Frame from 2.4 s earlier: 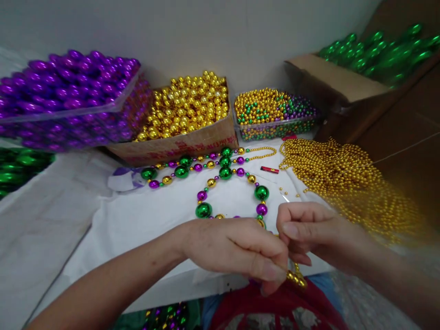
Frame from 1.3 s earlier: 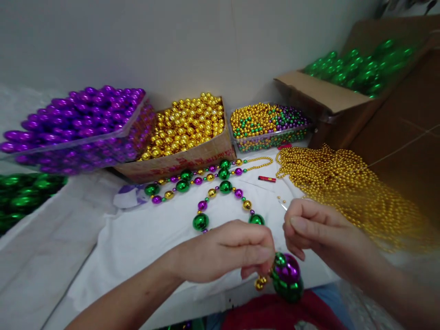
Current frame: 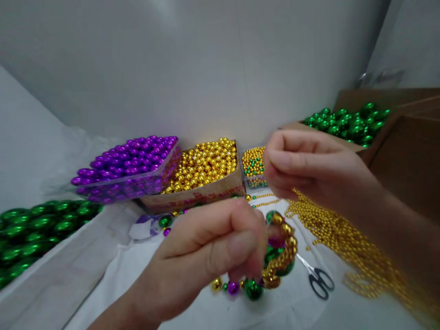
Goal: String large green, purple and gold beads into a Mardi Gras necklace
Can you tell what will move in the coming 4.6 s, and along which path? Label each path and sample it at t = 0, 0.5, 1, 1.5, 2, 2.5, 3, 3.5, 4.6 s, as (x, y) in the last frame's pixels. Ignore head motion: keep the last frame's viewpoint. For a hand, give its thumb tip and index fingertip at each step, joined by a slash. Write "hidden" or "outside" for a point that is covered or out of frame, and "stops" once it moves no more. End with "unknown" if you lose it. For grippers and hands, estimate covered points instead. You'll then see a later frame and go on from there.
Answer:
green, purple and gold bead necklace: (265, 257) (144, 231) hidden (227, 265) (231, 277) (221, 290) (243, 297) (256, 284) (262, 276)

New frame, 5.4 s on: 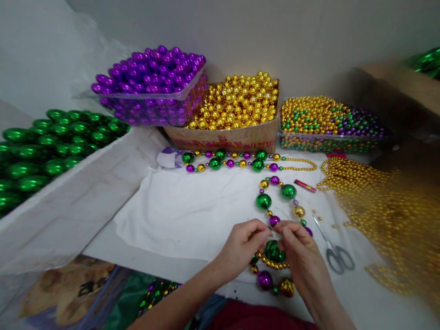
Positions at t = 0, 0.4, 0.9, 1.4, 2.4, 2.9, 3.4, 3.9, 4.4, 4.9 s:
left hand: (270, 233)/(271, 240) (271, 230)/(270, 227) (283, 246)/(275, 248) (274, 228)/(272, 235) (275, 253)/(274, 240) (272, 245)/(277, 253) (269, 234)/(267, 239) (268, 232)/(264, 236) (274, 256)/(277, 247) (277, 244)/(275, 255)
right hand: (286, 229)/(284, 232) (288, 231)/(285, 236) (279, 230)/(276, 237) (269, 236)/(270, 238) (281, 250)/(281, 255) (280, 245)/(281, 253) (277, 246)/(281, 257) (282, 258)/(272, 253) (283, 249)/(291, 261) (281, 246)/(281, 257)

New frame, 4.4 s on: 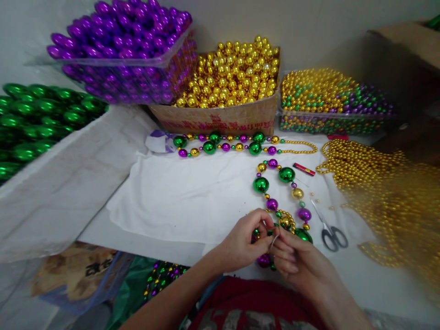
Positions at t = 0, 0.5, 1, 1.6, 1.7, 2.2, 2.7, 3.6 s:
left hand: (271, 240)/(273, 231) (274, 228)/(271, 239) (278, 226)/(271, 231) (269, 226)/(267, 231) (267, 224)/(271, 231) (268, 217)/(270, 223) (259, 227)/(259, 233) (240, 237)/(232, 250)
right hand: (280, 233)/(287, 243) (278, 230)/(278, 240) (286, 233)/(284, 236) (272, 231)/(274, 239) (272, 232)/(274, 241) (277, 220)/(268, 224) (280, 233)/(274, 231) (274, 241)/(280, 248)

